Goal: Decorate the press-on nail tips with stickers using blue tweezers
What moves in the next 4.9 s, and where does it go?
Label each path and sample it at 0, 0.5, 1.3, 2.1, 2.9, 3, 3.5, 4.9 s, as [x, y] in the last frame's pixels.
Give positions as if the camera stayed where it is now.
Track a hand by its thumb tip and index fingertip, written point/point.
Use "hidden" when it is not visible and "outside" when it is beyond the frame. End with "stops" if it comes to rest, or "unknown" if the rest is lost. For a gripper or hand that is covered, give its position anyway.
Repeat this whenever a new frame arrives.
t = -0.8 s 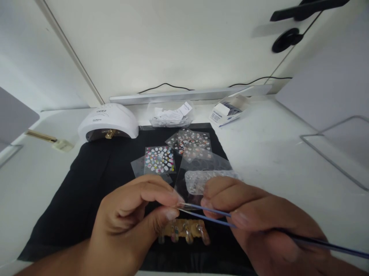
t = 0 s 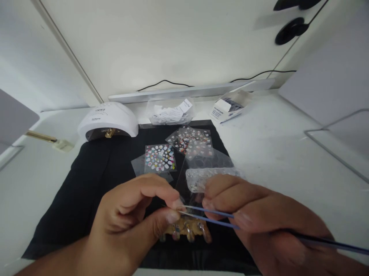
blue tweezers: [271, 228] [267, 227] [269, 231] [266, 231] [265, 225] [265, 221] [266, 198] [224, 175]
clear plastic sticker sheet: [205, 176] [206, 183] [205, 183] [201, 185] [201, 184] [201, 180] [172, 162] [170, 167]
left hand: [180, 212]/[188, 202] [178, 216]/[192, 214] [180, 220]/[194, 224] [182, 227]/[193, 232] [182, 224]/[190, 226] [181, 221]/[189, 219] [155, 165]/[151, 160] [206, 252]/[201, 233]
right hand: [288, 248]/[237, 232] [279, 238]/[234, 228] [294, 248]/[241, 234] unknown

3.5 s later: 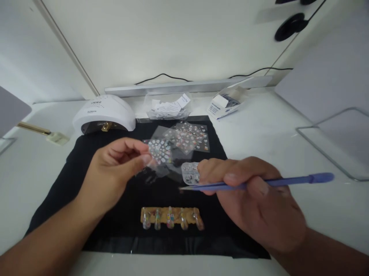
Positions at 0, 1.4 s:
blue tweezers: [257, 183] [218, 165]
left hand: [152, 156]/[149, 151] [199, 237]/[194, 220]
right hand: [254, 177]/[231, 184] [203, 178]/[205, 185]

